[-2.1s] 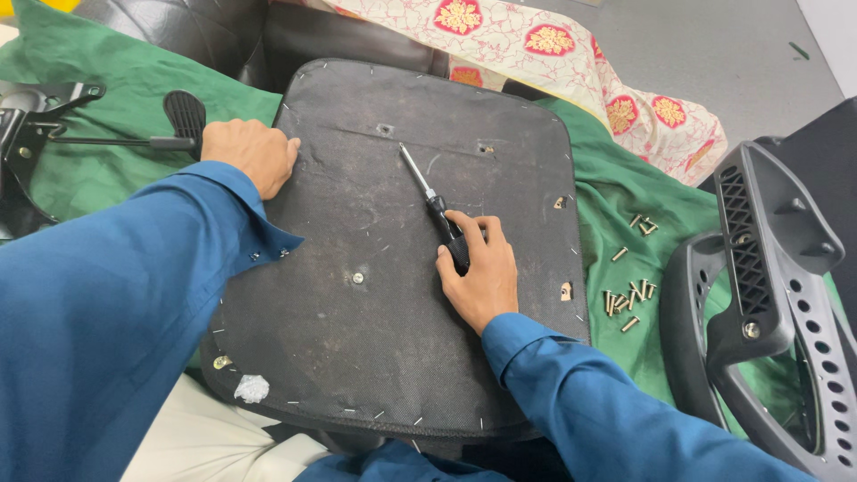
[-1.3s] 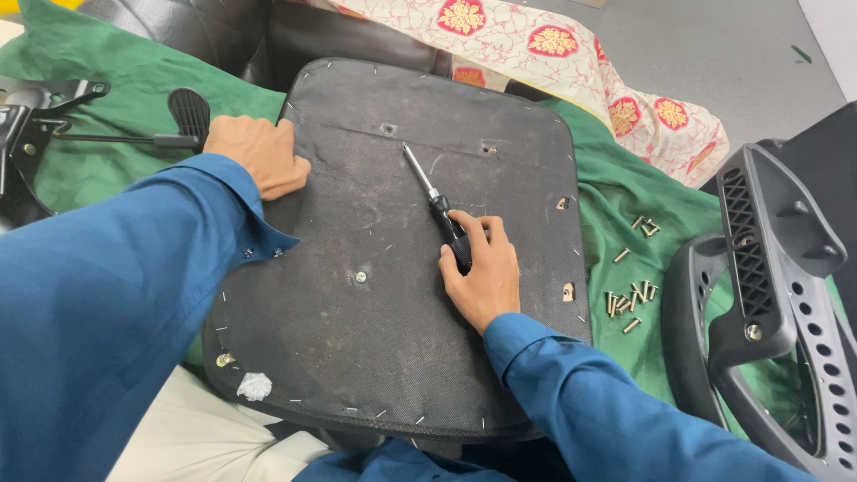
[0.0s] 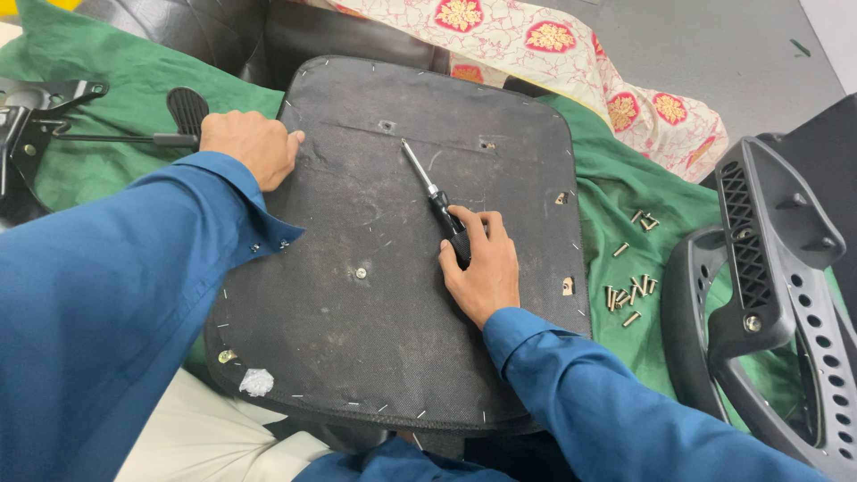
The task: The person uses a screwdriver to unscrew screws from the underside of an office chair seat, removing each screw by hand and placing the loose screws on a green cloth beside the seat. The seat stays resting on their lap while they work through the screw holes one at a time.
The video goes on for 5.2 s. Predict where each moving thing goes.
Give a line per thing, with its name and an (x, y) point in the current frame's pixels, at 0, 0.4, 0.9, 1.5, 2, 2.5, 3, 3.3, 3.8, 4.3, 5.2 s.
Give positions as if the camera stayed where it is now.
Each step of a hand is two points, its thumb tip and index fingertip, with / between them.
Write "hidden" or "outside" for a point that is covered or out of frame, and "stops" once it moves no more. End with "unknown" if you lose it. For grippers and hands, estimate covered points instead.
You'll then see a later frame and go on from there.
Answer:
small metal screw: hidden hidden hidden hidden hidden hidden hidden hidden hidden (455, 235) (619, 276)
left hand: (298, 142)/(269, 157) (294, 148)/(272, 154) (295, 149)/(272, 152) (300, 142)/(266, 154) (297, 137)/(264, 152) (294, 143)/(268, 150) (295, 144)/(267, 154) (289, 148)/(266, 149) (312, 135)/(289, 144) (459, 224)/(438, 229) (370, 242)/(341, 191)
right hand: (445, 246)/(454, 209) (446, 246)/(454, 208) (446, 245)/(454, 208) (445, 245)/(453, 208) (445, 241)/(454, 205) (444, 241)/(452, 205) (445, 241)/(454, 204) (445, 243)/(453, 206) (446, 242)/(457, 204) (453, 241)/(462, 219) (603, 265)/(614, 262)

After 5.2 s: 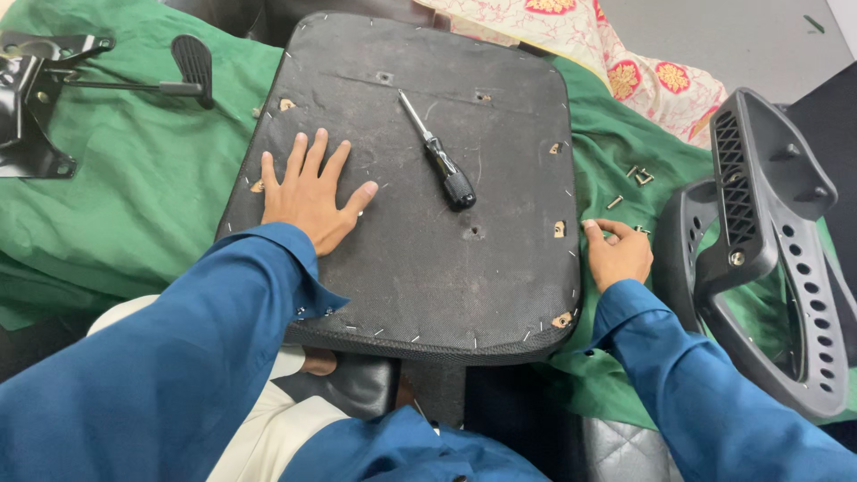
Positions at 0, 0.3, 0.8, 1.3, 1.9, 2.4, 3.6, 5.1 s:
black-handled screwdriver: (435, 150) (435, 150) (426, 153) (343, 118) (287, 121) (277, 126) (277, 116) (261, 107)
left hand: (369, 190)/(342, 143) (341, 190)/(334, 154) (312, 193)/(242, 147) (276, 190)/(234, 159) (254, 194)/(248, 176) (255, 202)/(260, 185) (250, 197)/(257, 181) (240, 190)/(253, 181)
right hand: (592, 224)/(602, 223) (538, 197)/(546, 184) (444, 184)/(456, 154) (361, 81)/(378, 40) (273, 97)/(296, 34) (256, 113)/(266, 49) (275, 55)/(268, 12) (266, 52)/(257, 11)

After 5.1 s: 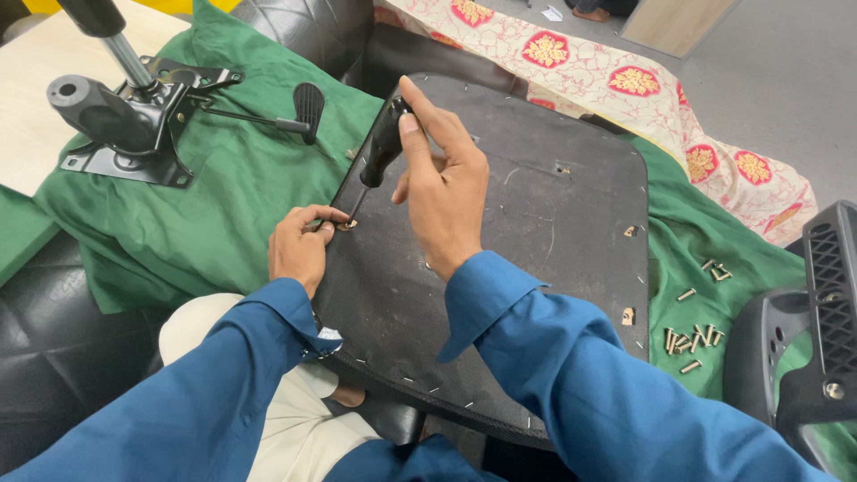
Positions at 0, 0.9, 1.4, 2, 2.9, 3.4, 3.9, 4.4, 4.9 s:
black-handled screwdriver: (376, 163) (368, 168) (378, 167) (395, 166) (397, 167) (395, 167) (385, 170) (384, 170) (391, 173)
right hand: (401, 124)/(398, 87) (377, 122)/(375, 88) (396, 117)/(391, 88) (424, 112)/(421, 101) (436, 105)/(425, 89) (431, 100)/(421, 89) (415, 112)/(406, 93) (418, 109)/(410, 95) (419, 118)/(421, 96)

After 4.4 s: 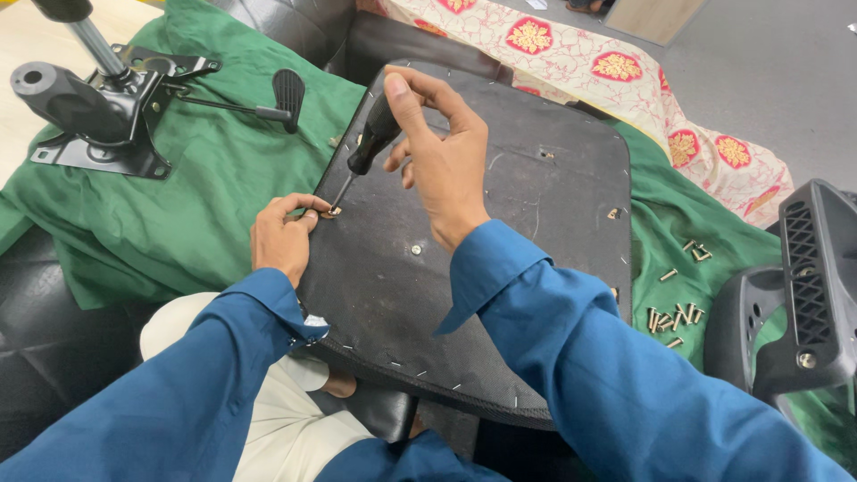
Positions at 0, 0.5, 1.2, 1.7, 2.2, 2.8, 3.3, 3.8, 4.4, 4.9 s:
right hand: (399, 88)/(390, 75) (400, 97)/(402, 76) (416, 95)/(414, 67) (414, 94)/(407, 65) (422, 95)/(408, 80) (408, 99)/(411, 76) (409, 98)/(414, 71) (409, 101)/(415, 74) (417, 104)/(419, 72) (420, 104)/(413, 72)

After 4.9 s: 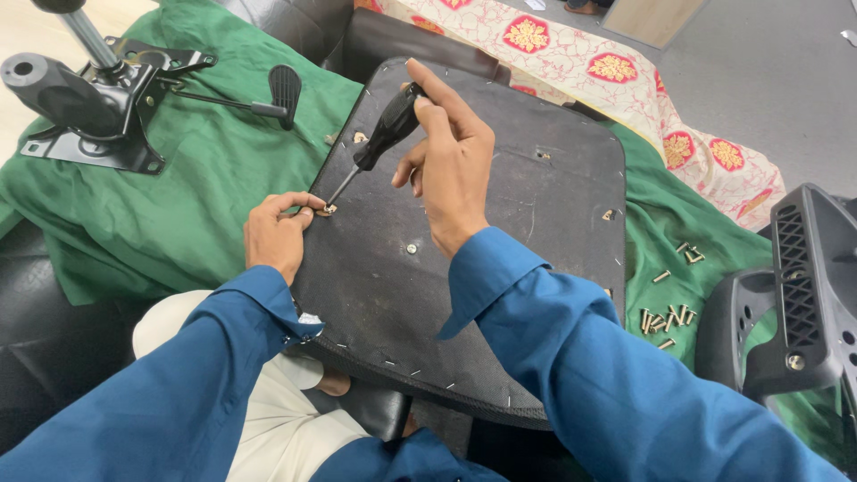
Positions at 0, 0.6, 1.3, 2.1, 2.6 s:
black-handled screwdriver: (372, 149) (372, 150) (375, 149) (384, 159) (469, 203)
left hand: (309, 212)/(319, 205) (309, 212)/(319, 205) (309, 213)/(319, 206) (309, 212)/(319, 204) (338, 204)/(322, 200)
right hand: (415, 98)/(409, 66) (404, 94)/(406, 69) (415, 96)/(410, 67) (421, 118)/(434, 97) (489, 216)/(509, 198)

